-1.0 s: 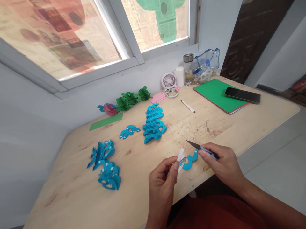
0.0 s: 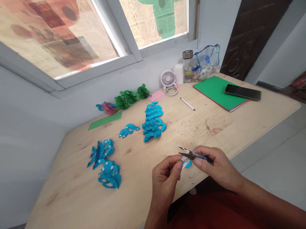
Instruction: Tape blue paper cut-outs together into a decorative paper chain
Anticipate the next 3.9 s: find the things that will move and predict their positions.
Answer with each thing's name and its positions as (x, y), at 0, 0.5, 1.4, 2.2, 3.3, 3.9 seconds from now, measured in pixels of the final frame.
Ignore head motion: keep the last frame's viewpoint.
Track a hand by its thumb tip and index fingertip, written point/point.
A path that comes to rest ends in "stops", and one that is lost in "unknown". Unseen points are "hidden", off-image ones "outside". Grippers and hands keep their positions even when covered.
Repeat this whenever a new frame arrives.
blue-handled thread snips: (195, 155) (196, 155) (197, 158) (202, 154) (250, 126) (211, 145)
thin roll of white tape: (183, 163) (185, 164) (185, 165) (189, 162) (216, 111) (214, 113)
left hand: (182, 162)/(186, 162) (183, 162)/(188, 161) (185, 161)/(188, 164) (190, 159)/(193, 158) (220, 116)/(221, 113) (196, 142)/(199, 137)
right hand: (191, 160)/(192, 165) (193, 160)/(194, 166) (192, 163)/(194, 166) (197, 158)/(196, 162) (245, 130)/(243, 131) (211, 151)/(212, 147)

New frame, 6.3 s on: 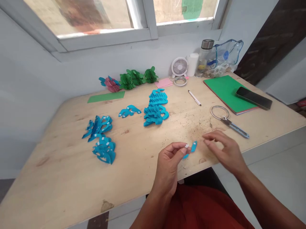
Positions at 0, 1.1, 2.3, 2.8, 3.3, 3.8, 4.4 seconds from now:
left hand: (187, 148)/(186, 147) (183, 153)/(184, 140) (184, 149)/(176, 136) (184, 152)/(176, 140) (185, 152)/(177, 139) (186, 153)/(178, 140) (188, 156)/(178, 138)
right hand: (207, 139)/(205, 138) (204, 145)/(205, 148) (190, 152)/(189, 155) (187, 151)/(188, 155) (189, 154)/(190, 158) (191, 155)/(190, 160) (191, 157)/(190, 161)

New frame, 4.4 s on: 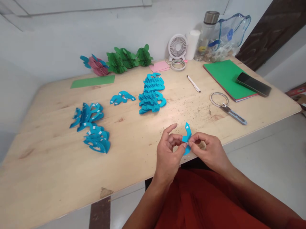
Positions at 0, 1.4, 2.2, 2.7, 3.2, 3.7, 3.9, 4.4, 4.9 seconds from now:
left hand: (188, 143)/(177, 126) (191, 148)/(178, 125) (190, 147)/(178, 125) (187, 146)/(177, 123) (186, 147)/(179, 123) (185, 147)/(181, 123) (183, 148)/(182, 124) (182, 147)/(175, 121) (186, 147)/(169, 122)

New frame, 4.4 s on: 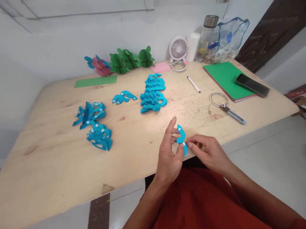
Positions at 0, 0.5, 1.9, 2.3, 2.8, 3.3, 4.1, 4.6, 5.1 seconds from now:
curved blue paper cut-out: (182, 140) (187, 136) (197, 141) (189, 133) (183, 124) (187, 122) (187, 125) stops
left hand: (182, 144)/(175, 119) (185, 144)/(170, 121) (196, 154)/(189, 129) (187, 142)/(177, 125) (187, 134)/(183, 131) (189, 136)/(189, 137) (180, 141)/(186, 144) (182, 140)/(188, 144) (183, 141)/(188, 142)
right hand: (189, 144)/(187, 148) (188, 139)/(193, 143) (188, 132)/(194, 135) (191, 130)/(194, 133) (190, 135)/(190, 138) (193, 136)/(193, 139) (187, 139)/(187, 143) stops

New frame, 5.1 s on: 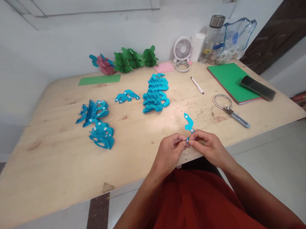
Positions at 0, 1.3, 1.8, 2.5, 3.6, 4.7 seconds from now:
curved blue paper cut-out: (190, 127) (190, 128) (190, 128) (188, 126) (186, 129) (192, 134)
left hand: (186, 143)/(190, 144) (186, 144)/(191, 148) (186, 143)/(190, 147) (186, 140)/(188, 143) (183, 134)/(180, 129) (192, 131)/(187, 125)
right hand: (189, 141)/(191, 145) (191, 142)/(192, 146) (190, 143)/(191, 147) (197, 141)/(192, 141) (192, 138)/(191, 143) (197, 138)/(195, 150)

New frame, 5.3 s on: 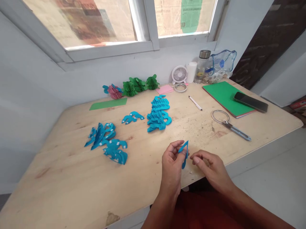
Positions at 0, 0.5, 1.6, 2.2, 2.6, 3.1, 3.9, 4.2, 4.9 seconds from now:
curved blue paper cut-out: (185, 153) (194, 160) (195, 161) (196, 160) (196, 160) (194, 157) (188, 157) stops
left hand: (187, 150)/(184, 143) (197, 151)/(195, 147) (198, 152)/(197, 152) (198, 151)/(198, 153) (198, 152)/(198, 153) (196, 147)/(193, 148) (192, 147)/(189, 145) stops
right hand: (193, 157)/(191, 163) (197, 151)/(197, 157) (228, 122)/(225, 123) (229, 122)/(227, 124) (229, 121)/(228, 123) (214, 134)/(214, 135) (190, 146)/(189, 148) stops

